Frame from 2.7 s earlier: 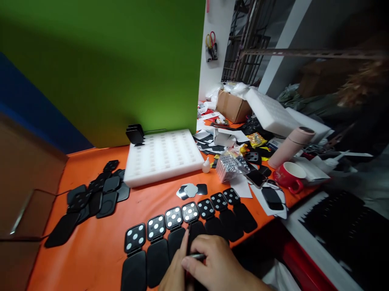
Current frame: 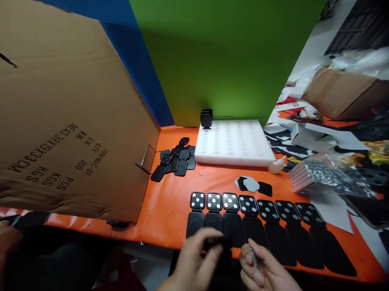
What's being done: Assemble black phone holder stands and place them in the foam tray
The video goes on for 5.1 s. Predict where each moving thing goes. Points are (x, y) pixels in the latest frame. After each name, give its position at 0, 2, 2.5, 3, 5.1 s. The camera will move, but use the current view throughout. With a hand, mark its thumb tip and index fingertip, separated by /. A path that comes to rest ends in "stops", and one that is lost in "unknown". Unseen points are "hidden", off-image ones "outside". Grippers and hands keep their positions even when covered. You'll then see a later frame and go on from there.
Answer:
black hinged phone stand: (219, 249) (178, 215) stops
black hinged phone stand: (161, 168) (160, 169) (163, 171) (173, 183) (248, 252)
small metal hand tool: (253, 258) hidden hidden hidden (256, 247)
left hand: (213, 240)/(216, 227) (165, 170)/(163, 169) (165, 172)/(162, 170) (179, 189)/(178, 181) (238, 259)/(239, 225)

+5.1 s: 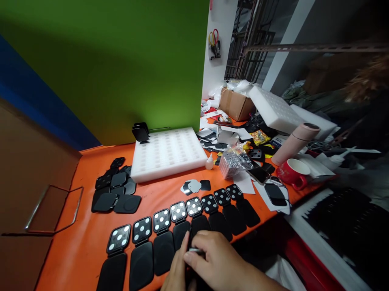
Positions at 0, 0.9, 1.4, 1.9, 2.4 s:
black hinged phone stand: (190, 263) (195, 246) (183, 260) (195, 274) (182, 250)
small metal hand tool: (196, 251) (198, 256) (199, 258) (209, 270) (200, 265)
left hand: (190, 274)/(186, 236) outside/(195, 250) (184, 278)/(188, 242) outside/(200, 258) (182, 254)/(188, 251)
right hand: (188, 256)/(192, 264) (193, 245)/(208, 256) (195, 241)/(194, 257) (198, 247)/(199, 266) (199, 243)/(192, 265)

